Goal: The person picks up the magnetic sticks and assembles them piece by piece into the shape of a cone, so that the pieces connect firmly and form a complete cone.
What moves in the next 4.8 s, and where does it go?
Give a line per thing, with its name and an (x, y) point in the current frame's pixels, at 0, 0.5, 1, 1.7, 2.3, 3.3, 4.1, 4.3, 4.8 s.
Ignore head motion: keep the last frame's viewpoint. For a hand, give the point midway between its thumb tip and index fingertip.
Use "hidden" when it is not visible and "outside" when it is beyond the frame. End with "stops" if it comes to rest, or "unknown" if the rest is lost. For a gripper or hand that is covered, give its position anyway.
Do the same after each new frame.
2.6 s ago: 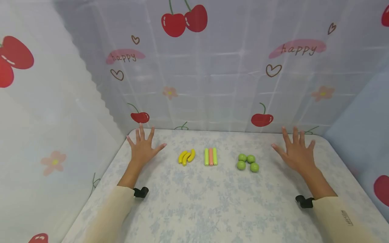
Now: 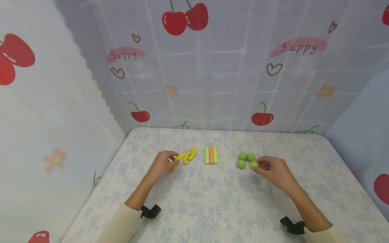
yellow curved magnetic stick: (177, 161) (187, 174) (198, 183) (201, 187) (202, 193) stops
green magnetic ball: (254, 165) (238, 170) (220, 175) (211, 177) (208, 179) stops
left hand: (182, 159) (192, 172) (203, 180) (207, 183) (207, 185) (206, 188) stops
right hand: (255, 167) (240, 171) (222, 176) (212, 178) (208, 179) (198, 152) stops

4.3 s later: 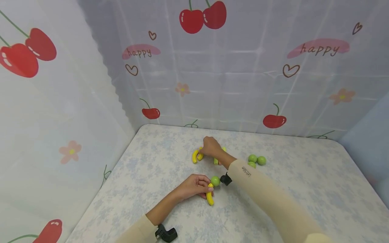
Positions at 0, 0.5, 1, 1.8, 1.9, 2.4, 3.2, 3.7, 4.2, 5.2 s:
yellow curved magnetic stick: (201, 155) (203, 153) (209, 150) (225, 164) (227, 165) (230, 172) (227, 176) (222, 178) (221, 177) (220, 174)
left hand: (214, 189) (214, 189) (214, 188) (214, 186) (214, 186) (213, 185) (213, 185) (214, 182) (214, 181) (212, 179)
right hand: (204, 151) (205, 151) (209, 148) (224, 163) (225, 164) (227, 171) (225, 176) (222, 178) (225, 173) (263, 160)

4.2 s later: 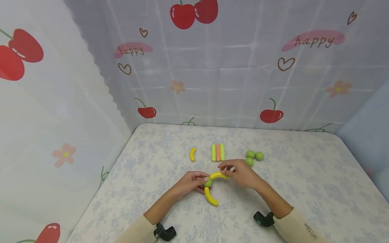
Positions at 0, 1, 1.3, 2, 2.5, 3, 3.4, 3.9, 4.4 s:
yellow curved magnetic stick: (210, 198) (211, 195) (210, 194) (210, 193) (211, 191) (211, 191) (212, 192) (217, 197) (218, 200)
yellow curved magnetic stick: (219, 175) (217, 171) (217, 171) (215, 168) (214, 167) (215, 167) (215, 168) (216, 173) (215, 175)
green magnetic ball: (260, 156) (259, 156) (260, 156) (246, 154) (234, 165) (229, 170) (228, 171) (228, 174) (227, 175)
right hand: (222, 170) (260, 155) (262, 155) (248, 154) (236, 165) (230, 171) (230, 172) stops

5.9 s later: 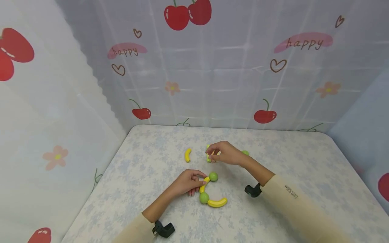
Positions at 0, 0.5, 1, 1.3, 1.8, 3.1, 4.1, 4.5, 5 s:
yellow curved magnetic stick: (187, 155) (187, 155) (187, 157) (188, 158) (191, 158) (219, 167) (224, 176) (223, 176) (221, 174)
right hand: (209, 157) (196, 153) (189, 157) (190, 159) (193, 159) (218, 168) (225, 179) (224, 177) (225, 175)

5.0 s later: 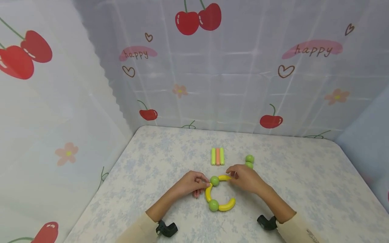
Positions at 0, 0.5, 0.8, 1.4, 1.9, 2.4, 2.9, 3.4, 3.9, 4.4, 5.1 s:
yellow curved magnetic stick: (228, 207) (227, 207) (227, 207) (232, 202) (234, 198) (235, 196) (233, 193) stops
yellow curved magnetic stick: (208, 192) (208, 192) (208, 193) (209, 199) (214, 207) (218, 211) stops
yellow curved magnetic stick: (226, 178) (227, 178) (227, 179) (220, 177) (212, 181) (210, 184) stops
green magnetic ball: (213, 205) (213, 205) (213, 205) (221, 208) (229, 210) (233, 210) (234, 206) stops
green magnetic ball: (215, 181) (214, 181) (215, 182) (211, 185) (208, 192) (208, 197) stops
green magnetic ball: (249, 165) (249, 165) (249, 165) (249, 165) (249, 165) (249, 165) (249, 165) (249, 166) (248, 166) (248, 170) (239, 176)
left hand: (212, 185) (213, 177) (221, 177) (219, 178) (216, 181) stops
right hand: (230, 179) (234, 196) (229, 206) (231, 200) (231, 191) (233, 192) (231, 189) (240, 174) (252, 166) (248, 171) (238, 177)

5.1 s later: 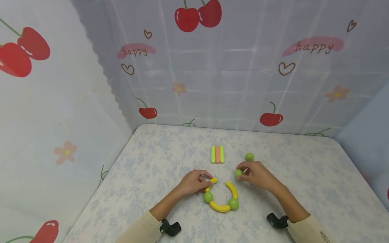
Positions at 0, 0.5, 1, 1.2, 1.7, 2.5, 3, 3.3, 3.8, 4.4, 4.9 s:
green magnetic ball: (239, 174) (228, 174) (222, 178) stops
right hand: (238, 175) (228, 175) (221, 179) (222, 179) (222, 179) (231, 186) (230, 183) (230, 183) (229, 179) (225, 153) (225, 155)

